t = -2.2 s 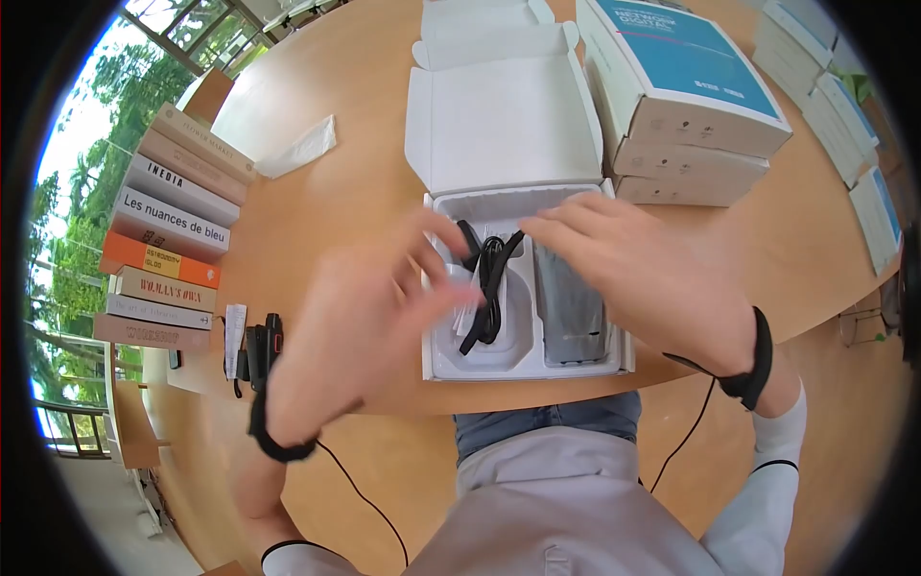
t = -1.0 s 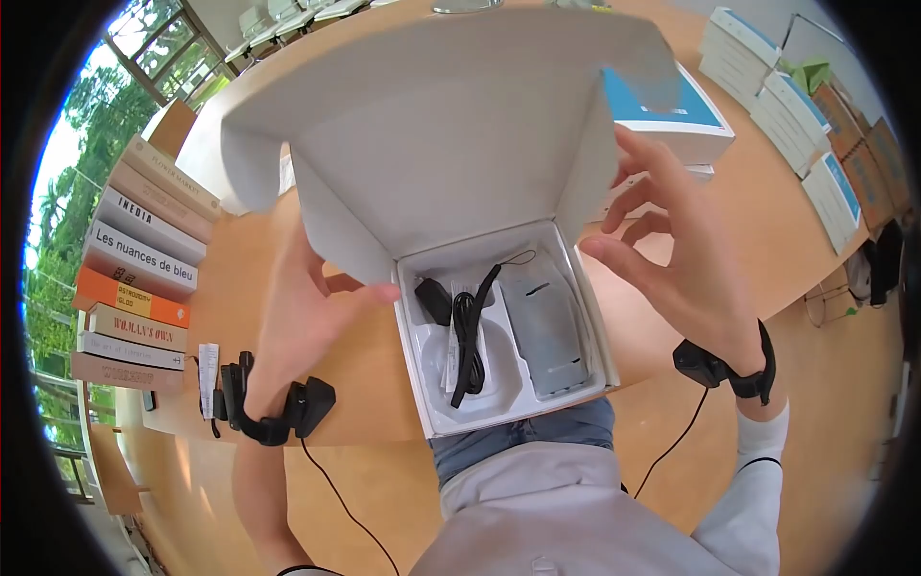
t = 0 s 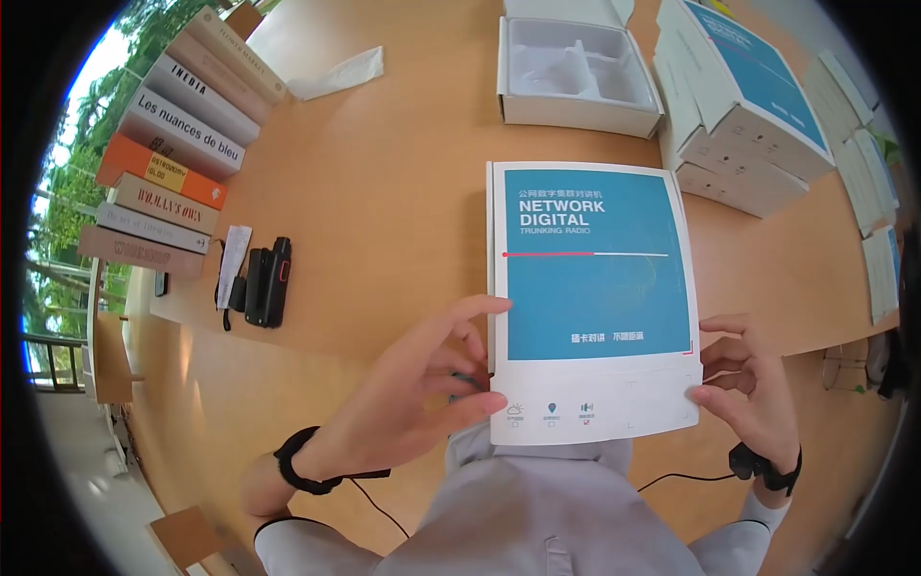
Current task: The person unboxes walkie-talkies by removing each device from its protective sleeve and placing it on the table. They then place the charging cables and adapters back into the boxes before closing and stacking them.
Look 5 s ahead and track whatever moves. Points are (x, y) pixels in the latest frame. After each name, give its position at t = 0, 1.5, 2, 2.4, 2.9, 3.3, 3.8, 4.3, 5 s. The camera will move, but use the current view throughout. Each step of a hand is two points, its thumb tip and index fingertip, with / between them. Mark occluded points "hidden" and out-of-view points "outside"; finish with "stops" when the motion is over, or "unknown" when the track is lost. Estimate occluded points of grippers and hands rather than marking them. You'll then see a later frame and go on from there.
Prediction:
white and teal radio box: (593, 288) (568, 260) (763, 46) (757, 58) stops
white and teal radio box: (578, 72) (578, 72) (578, 72) (578, 72) (578, 72) (578, 72) (578, 72) (549, 139) (549, 206)
black walkie-talkie: (268, 284) (268, 284) (268, 284) (268, 284) (268, 284) (268, 284) (268, 284) (268, 284) (294, 252)
left hand: (493, 407)/(502, 307) (478, 380)/(484, 302) (713, 130)/(772, 33) (729, 89)/(744, 56) (764, 131)/(795, 116) (620, 284)/(606, 276) (416, 120)/(416, 63) (468, 261)/(495, 217) (308, 273)/(277, 198)
right hand: (687, 393)/(701, 323) (663, 355)/(660, 289) unknown

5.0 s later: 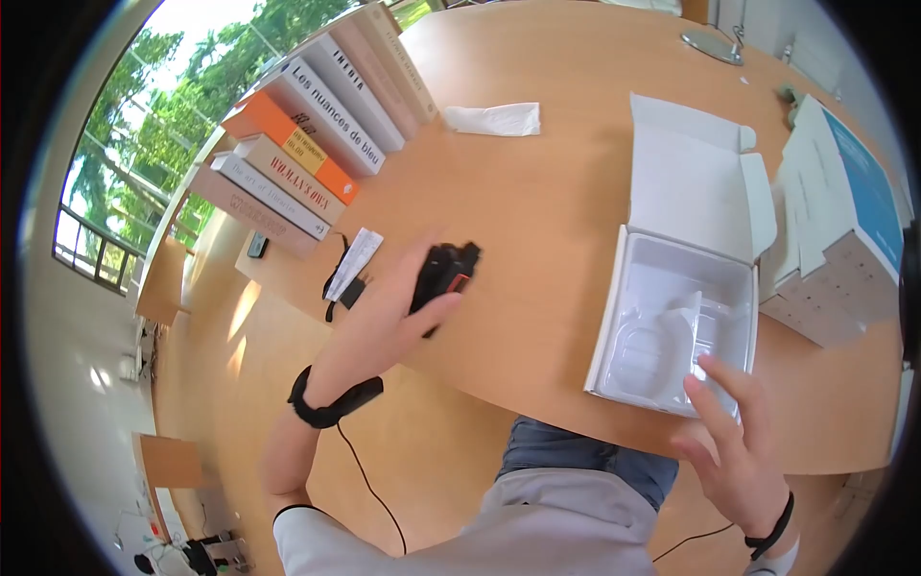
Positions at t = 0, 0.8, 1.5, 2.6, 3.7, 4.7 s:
black walkie-talkie: (442, 284) (747, 421) (675, 376) (684, 395) (706, 364) (692, 363)
white translucent protective sleeve: (494, 120) (507, 125) (600, 308) (611, 283) (669, 368) (664, 424)
left hand: (455, 309)/(441, 230) (527, 132)/(511, 128) (593, 360)/(599, 345) (593, 381)/(609, 382) (676, 413)/(729, 310) (692, 424)/(708, 326)
right hand: (678, 444)/(682, 388) (731, 462)/(760, 390) (679, 416)/(684, 354) (662, 434)/(707, 371) (687, 416)/(760, 319) (713, 363)/(738, 360)

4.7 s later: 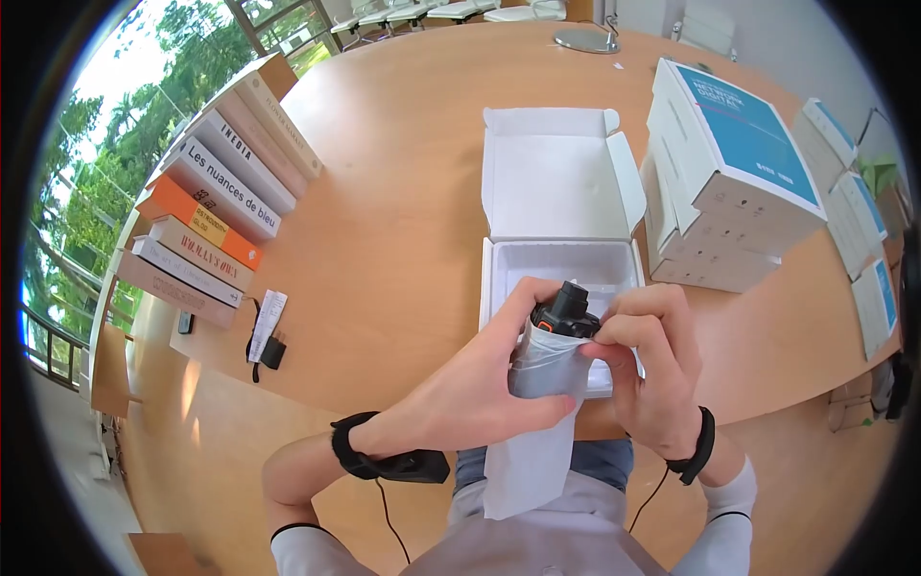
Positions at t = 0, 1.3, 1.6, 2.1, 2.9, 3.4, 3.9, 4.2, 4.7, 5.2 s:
white and teal radio box: (561, 271) (561, 271) (561, 271) (561, 271) (561, 271) (561, 271) (561, 271) (561, 271) (562, 318) (569, 325)
black walkie-talkie: (554, 348) (607, 320) (612, 338) (605, 334) (596, 349) stops
white translucent protective sleeve: (535, 410) (613, 303) (609, 321) (598, 316) (594, 336) stops
black charger and cable bundle with white packet: (266, 333) (266, 333) (266, 333) (266, 333) (278, 315) (527, 268) (547, 325) (537, 319) (537, 335) (537, 335)
left hand: (571, 405)/(569, 311) (552, 417)/(561, 297) (558, 400)/(614, 329) (560, 388)/(616, 332) (289, 335)/(273, 295) (526, 308)/(511, 231) (544, 353)/(553, 267) (493, 239)/(473, 194) (483, 194)/(469, 179) (472, 307)/(458, 247)
right hand: (582, 343)/(599, 335) (629, 269)/(645, 254) (621, 272)/(625, 267) (629, 305)/(601, 273) (616, 345)/(588, 325) (621, 333)/(593, 306) (592, 332)/(561, 303) (594, 363)/(562, 342) (667, 353)/(661, 303) (650, 283)/(672, 198)

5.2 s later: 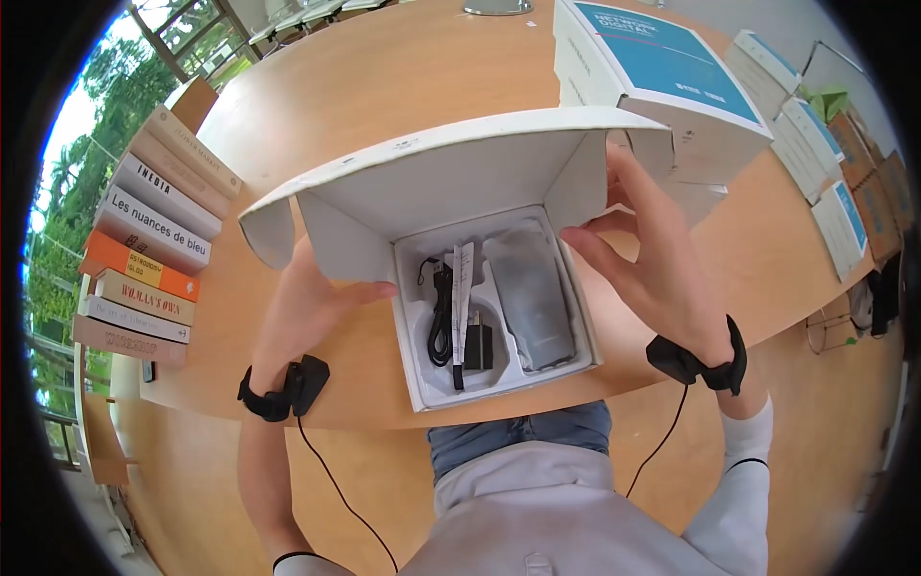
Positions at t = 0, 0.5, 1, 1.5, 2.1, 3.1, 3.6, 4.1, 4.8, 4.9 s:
white and teal radio box: (665, 72) (665, 72) (665, 72) (665, 72) (665, 72) (665, 72) (575, 104) (478, 36) (424, 53) (424, 53)
white and teal radio box: (492, 295) (498, 320) (495, 327) (491, 328) (468, 289) (664, 31) (560, 10) outside outside outside
white and teal radio box: (684, 176) (684, 176) (684, 176) (684, 176) (684, 176) (684, 176) (563, 135) (484, 84) (442, 92) (442, 92)
white and teal radio box: (694, 197) (694, 197) (694, 197) (694, 197) (694, 197) (694, 197) (560, 164) (500, 122) (449, 122) (449, 122)
white and teal radio box: (691, 216) (691, 216) (691, 216) (691, 216) (691, 216) (691, 216) (559, 189) (519, 154) (455, 149) (455, 149)
left hand: (390, 295)/(366, 235) (358, 318)/(411, 268) (426, 438)/(402, 356) (430, 435)/(411, 354) (417, 394)/(414, 339) (548, 134)/(506, 20) (525, 205)/(478, 127) (434, 156)/(395, 125) (554, 346)/(583, 327) (555, 349)/(584, 332)
right hand: (574, 234)/(581, 135) (619, 316)/(583, 280) (602, 406)/(601, 325) (601, 406)/(593, 316) (575, 341)/(539, 277) (728, 182)/(746, 114) (606, 207)/(618, 139) (567, 161)/(569, 106) (386, 431)/(333, 388) (397, 422)/(348, 377)

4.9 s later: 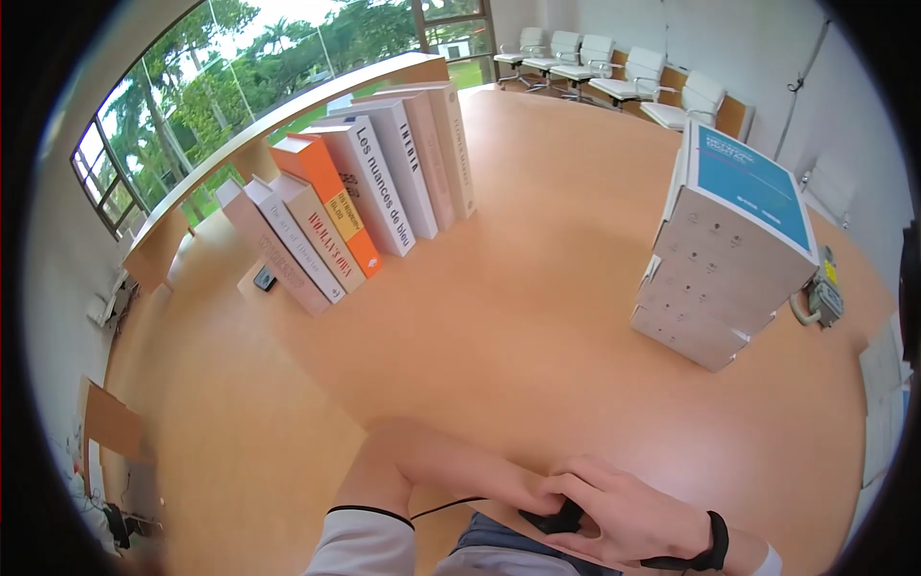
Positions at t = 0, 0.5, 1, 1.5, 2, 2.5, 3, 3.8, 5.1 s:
white and teal radio box: (725, 256) (725, 256) (725, 256) (725, 256) (725, 256) (725, 256) (724, 263) (719, 206) (719, 206)
white and teal radio box: (744, 199) (744, 199) (744, 199) (744, 199) (744, 199) (744, 199) (747, 200) (750, 197) (640, 462)
left hand: (657, 533)/(679, 530) (651, 542)/(670, 543) (648, 549)/(663, 551) (649, 557)/(657, 558) (675, 542)/(682, 542) (690, 154)/(673, 149) (712, 181)/(691, 194) (711, 187)/(688, 187) (566, 471)/(582, 414)
right hand: (549, 541)/(537, 492) (547, 534)/(542, 502) (544, 538)/(537, 513) (667, 439)/(680, 452) (678, 456)/(699, 478) (827, 295)/(834, 260) (788, 301)/(817, 240) (807, 288)/(812, 243) (709, 540)/(719, 518)

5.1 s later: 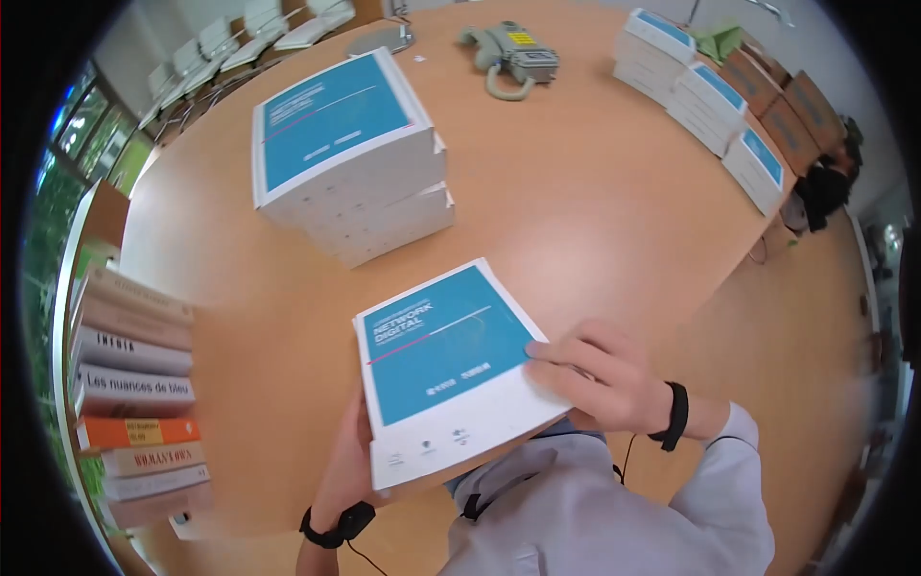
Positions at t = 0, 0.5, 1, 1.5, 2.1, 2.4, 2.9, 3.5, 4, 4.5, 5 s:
white and teal radio box: (449, 363) (456, 348) (452, 348) (450, 330) stops
black walkie-talkie: hidden (452, 322) (479, 342) (461, 357) (410, 420) (385, 418) (359, 452) (242, 449) (228, 413) (224, 336) (209, 351)
white translucent protective sleeve: hidden (447, 312) (474, 333) (452, 347) (402, 422) (378, 418) (356, 454) (256, 433) (182, 377) (201, 436) (174, 350)
left hand: (404, 429)/(375, 375) (403, 431)/(372, 359) (404, 428)/(375, 368) (510, 371)/(471, 291) (448, 429)/(410, 374) (418, 443)/(376, 390) (397, 479)/(358, 431) (254, 440)/(277, 422) (208, 396)/(227, 373) (224, 449)/(226, 441) (181, 373)/(185, 366)
right hand: (559, 380)/(540, 368) (502, 197)/(507, 156) (481, 319)/(454, 300) (507, 381)/(492, 387) (486, 430)/(475, 432) (435, 377)/(402, 372) (362, 440)/(340, 421) (254, 417)/(235, 424) (258, 433)/(188, 385) (236, 351)/(199, 309) (175, 335)/(147, 280)

